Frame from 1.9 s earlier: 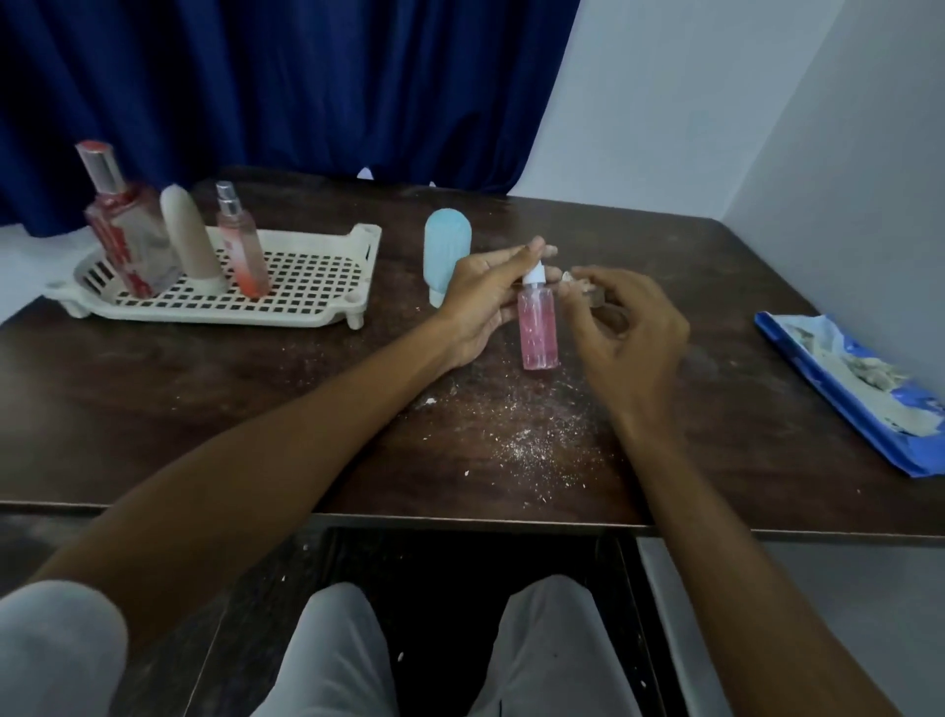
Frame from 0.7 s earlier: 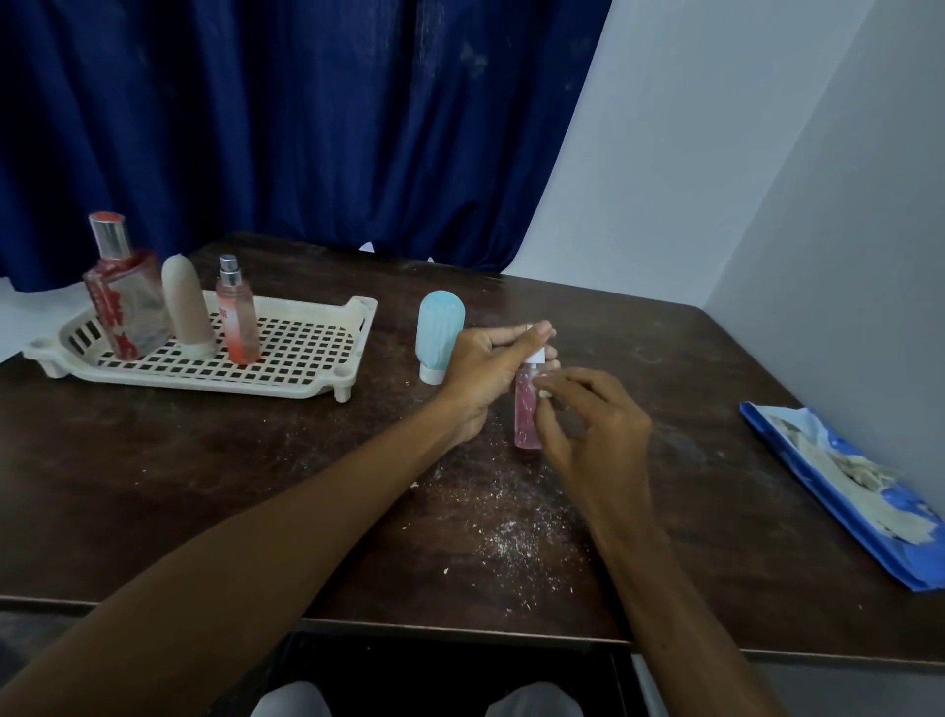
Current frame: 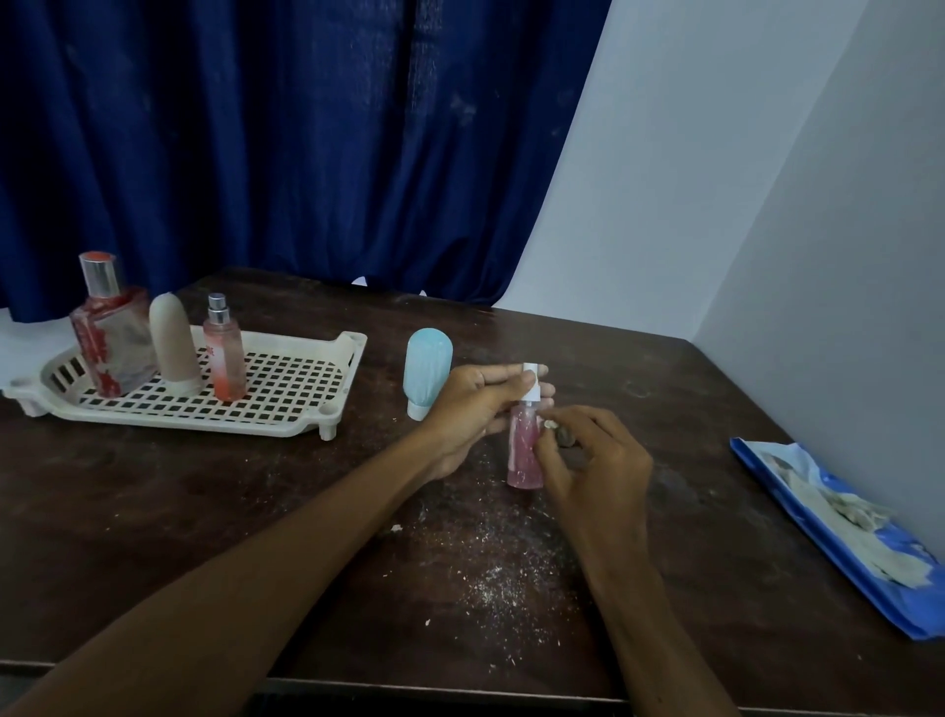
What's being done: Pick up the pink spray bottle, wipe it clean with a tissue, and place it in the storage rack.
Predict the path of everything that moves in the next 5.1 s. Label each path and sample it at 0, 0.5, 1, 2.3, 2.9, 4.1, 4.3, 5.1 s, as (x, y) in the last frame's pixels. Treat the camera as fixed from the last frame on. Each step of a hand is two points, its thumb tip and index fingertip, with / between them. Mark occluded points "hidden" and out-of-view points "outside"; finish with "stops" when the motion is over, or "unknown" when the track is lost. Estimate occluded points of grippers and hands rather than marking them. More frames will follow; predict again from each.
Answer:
small crumpled white tissue: (560, 432) (527, 426) (541, 425) (547, 466) (544, 475) (545, 459) (552, 468) (538, 459)
left hand: (531, 376)/(545, 373) (535, 378)/(540, 368) (535, 379)/(541, 367) (519, 372)/(513, 365) (517, 373)/(508, 369) (514, 373)/(523, 367) stops
right hand: (546, 430)/(544, 410) (532, 437)/(532, 417) (543, 440)/(543, 420) (532, 465)/(532, 456) (534, 475)/(539, 478) (532, 458)/(531, 453) (537, 465)/(536, 463) (524, 461)/(520, 446)

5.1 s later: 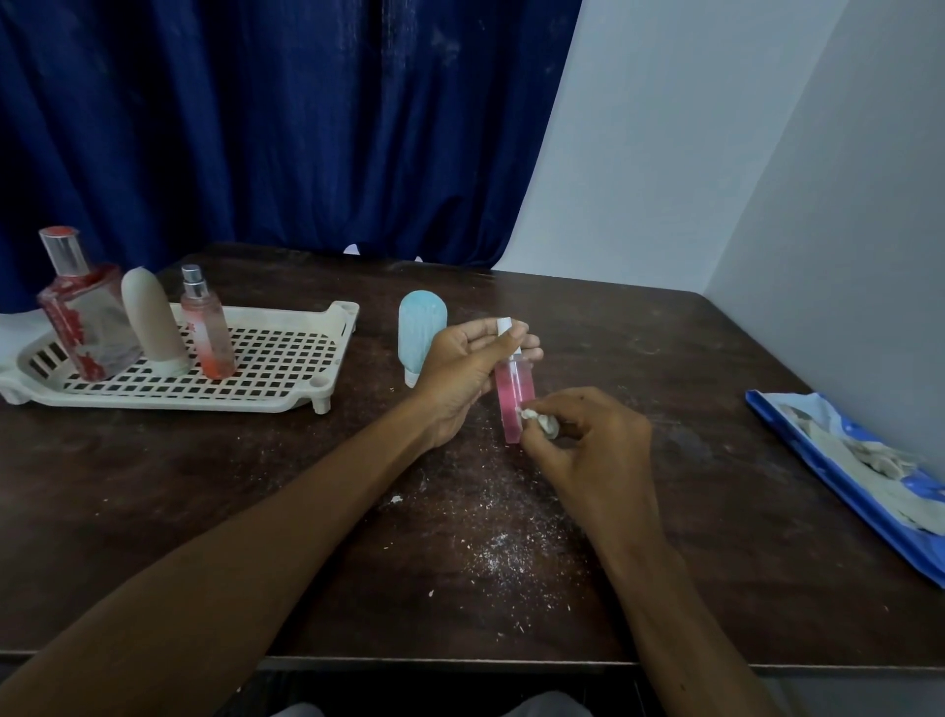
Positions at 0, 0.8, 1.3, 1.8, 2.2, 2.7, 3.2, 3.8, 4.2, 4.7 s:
small crumpled white tissue: (542, 421) (547, 413) (544, 395) (537, 398) (543, 401) (541, 382) (537, 372) (543, 405) (541, 411) (547, 424)
left hand: (520, 328)/(524, 328) (518, 328)/(531, 327) (529, 332)/(541, 329) (525, 329)/(540, 330) (524, 330)/(538, 329) (526, 331)/(542, 329) (538, 332)/(554, 329) (521, 331)/(542, 331) (522, 335)/(533, 333) (515, 332)/(524, 333)
right hand: (527, 424)/(523, 409) (536, 414)/(530, 402) (538, 399)/(536, 379) (540, 402)/(533, 395) (545, 404)/(536, 395) (545, 386)/(538, 372) (543, 377)/(538, 356) (545, 410)/(534, 394) (535, 416)/(530, 398) (537, 425)/(533, 420)

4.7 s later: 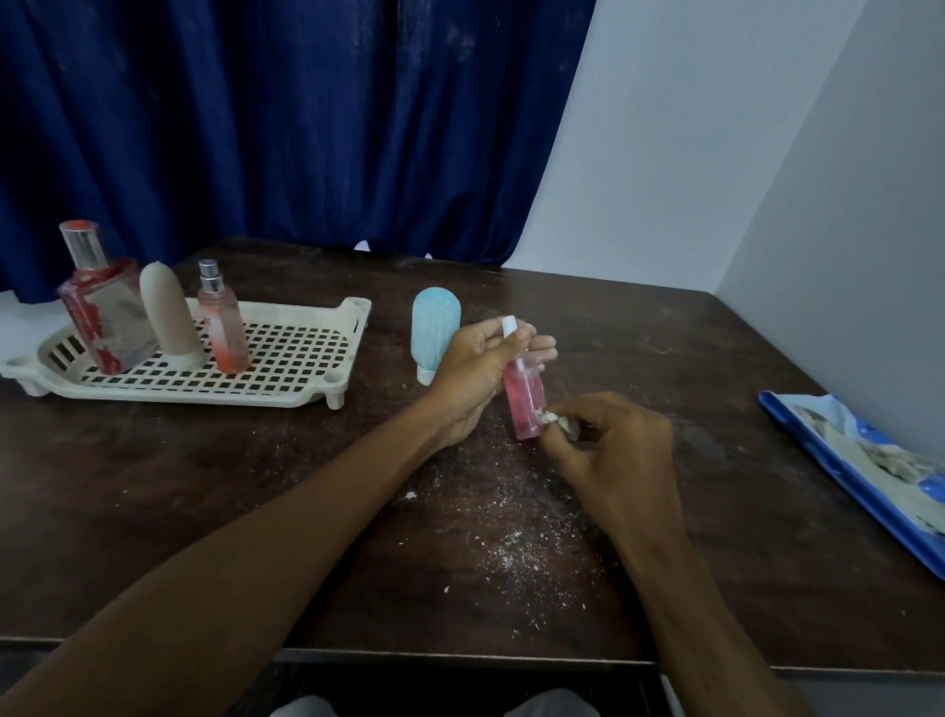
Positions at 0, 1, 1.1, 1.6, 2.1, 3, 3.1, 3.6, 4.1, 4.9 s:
pink spray bottle with white nozzle: (521, 381) (524, 382) (523, 380) (526, 378) (527, 378) (540, 390) stops
small crumpled white tissue: (561, 423) (549, 437) (557, 434) (562, 414) (558, 420) (568, 387) (558, 384) (574, 378) (570, 382) (548, 388)
left hand: (529, 330)/(538, 331) (528, 330)/(532, 331) (529, 329)/(534, 332) (527, 331)/(531, 326) (526, 330)/(537, 329) (541, 337)/(558, 339) stops
right hand: (551, 424)/(547, 418) (539, 442)/(530, 425) (547, 441)/(541, 429) (556, 421)/(554, 412) (549, 423)/(545, 409) (575, 394)/(562, 391) (568, 393)/(555, 379) (573, 382)/(574, 353) (559, 389)/(569, 366) (554, 404)/(554, 375)

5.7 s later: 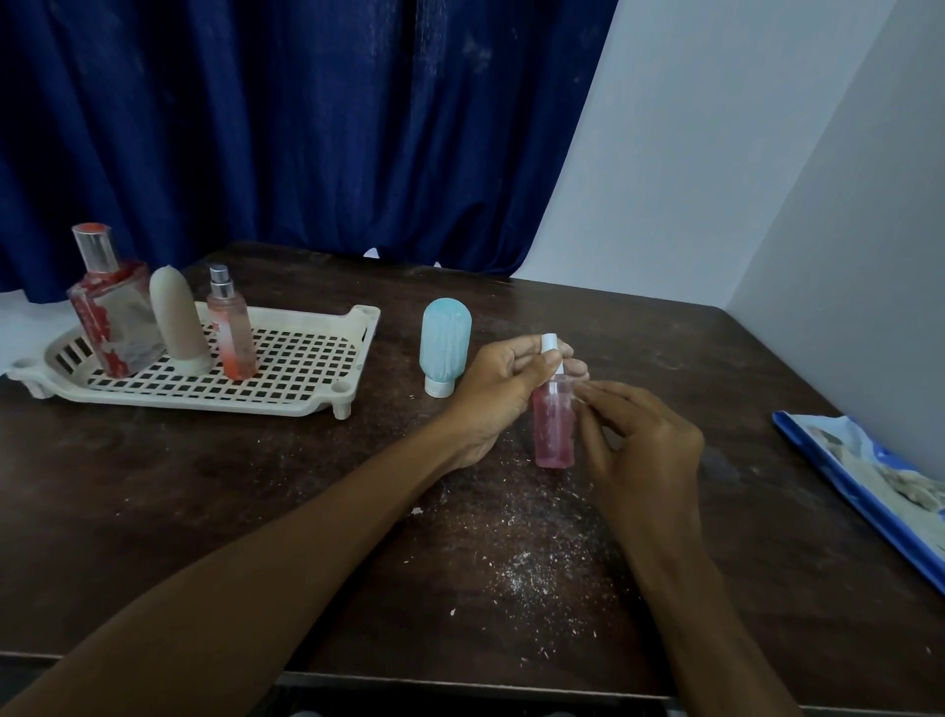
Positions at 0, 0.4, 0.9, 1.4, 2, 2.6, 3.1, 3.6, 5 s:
pink spray bottle with white nozzle: (554, 405) (553, 408) (554, 408) (537, 405) (536, 405) (528, 402) (531, 401) (530, 399) (532, 409)
small crumpled white tissue: (576, 399) (578, 405) (575, 390) (557, 431) (566, 457) (572, 457) (591, 455) (571, 456) (558, 428)
left hand: (556, 351)/(569, 350) (557, 356)/(573, 355) (557, 354)/(581, 353) (545, 350)/(558, 354) (537, 350)/(559, 353) (527, 351)/(549, 346) (528, 348)/(547, 346) (539, 340)/(551, 344) (551, 344)/(570, 358)
right hand: (577, 412)/(578, 385) (583, 414)/(576, 392) (581, 404)/(578, 376) (561, 441)/(554, 413) (558, 459)/(547, 436) (560, 460)/(551, 441) (576, 462)/(571, 444) (558, 463)/(551, 442) (553, 433)/(548, 407)

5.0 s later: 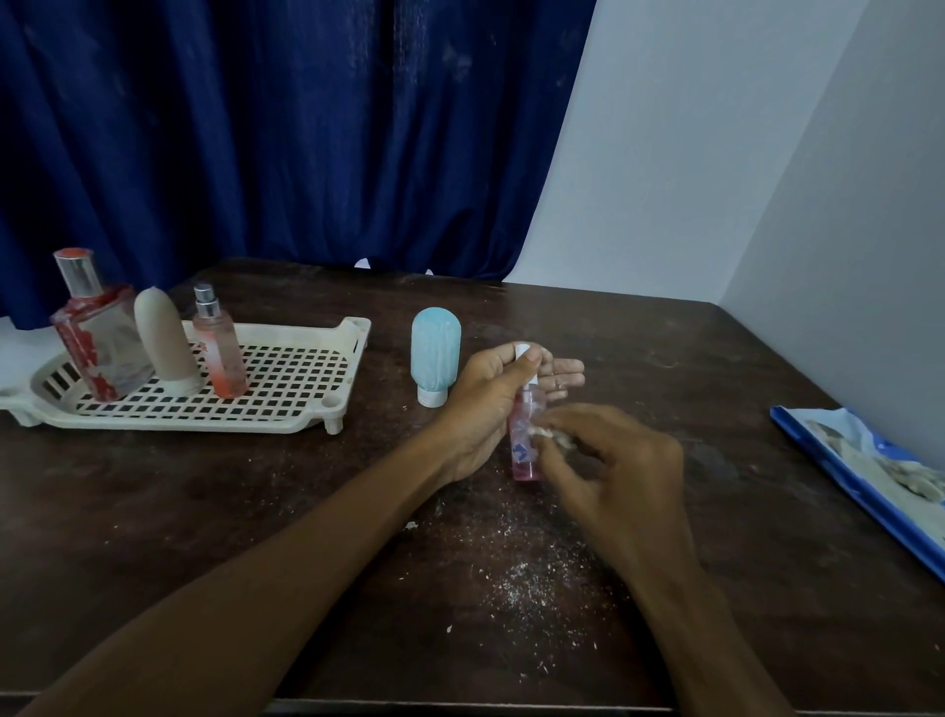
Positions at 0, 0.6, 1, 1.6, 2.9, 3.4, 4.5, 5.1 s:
pink spray bottle with white nozzle: (526, 415) (532, 417) (531, 417) (539, 422) (530, 422) (518, 414) (536, 426) (546, 422)
small crumpled white tissue: (552, 435) (563, 434) (551, 442) (570, 395) (555, 407) (544, 471) (553, 407) (582, 403)
left hand: (542, 349)/(562, 362) (550, 352)/(568, 361) (554, 352)/(571, 360) (556, 354)/(578, 363) (547, 354)/(569, 365) (529, 350)/(555, 362) (558, 361)/(574, 376) (553, 368)/(561, 356)
right hand: (547, 439)/(541, 414) (558, 441)/(553, 414) (547, 442)/(540, 420) (573, 406)/(571, 381) (552, 418)/(550, 389) (532, 472)/(525, 459) (556, 418)/(558, 394) (580, 408)/(577, 387)

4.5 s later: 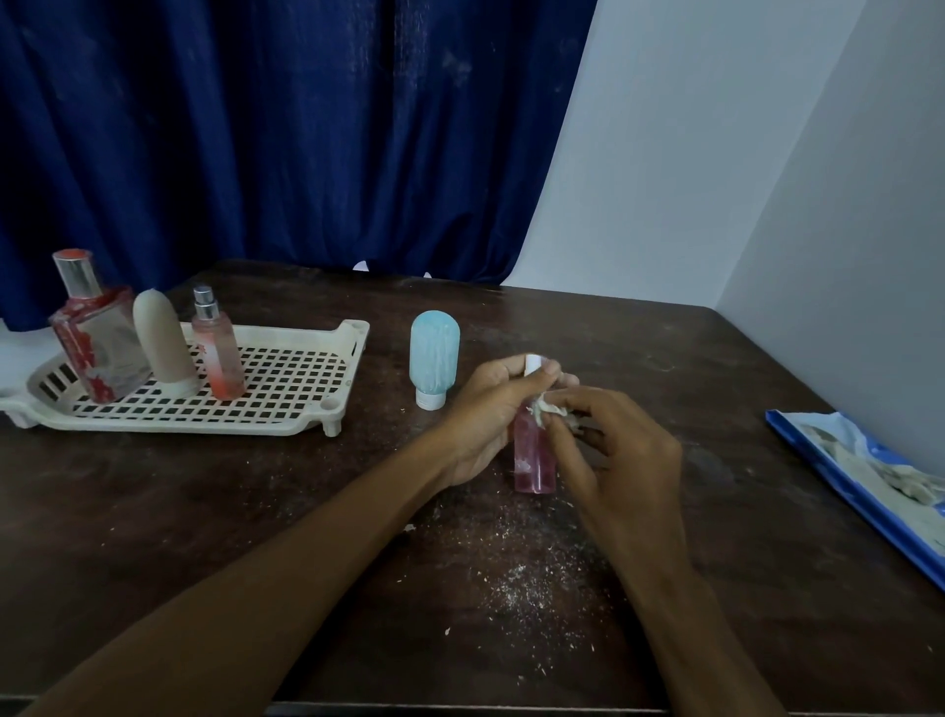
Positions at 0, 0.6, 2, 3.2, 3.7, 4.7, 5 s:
pink spray bottle with white nozzle: (533, 429) (543, 425) (530, 412) (538, 407) (548, 417) (543, 419) (538, 411)
small crumpled white tissue: (551, 409) (579, 406) (580, 461) (581, 433) (571, 407) (578, 445) (591, 419)
left hand: (555, 364)/(571, 379) (551, 371)/(559, 359) (532, 358)/(523, 351) (523, 357)/(544, 339) (549, 355)/(567, 351) stops
right hand: (554, 420)/(555, 397) (578, 411)/(574, 390) (560, 467)/(569, 459) (579, 433)/(574, 428) (573, 412)/(572, 391) (583, 444)/(573, 439) (601, 420)/(591, 405)

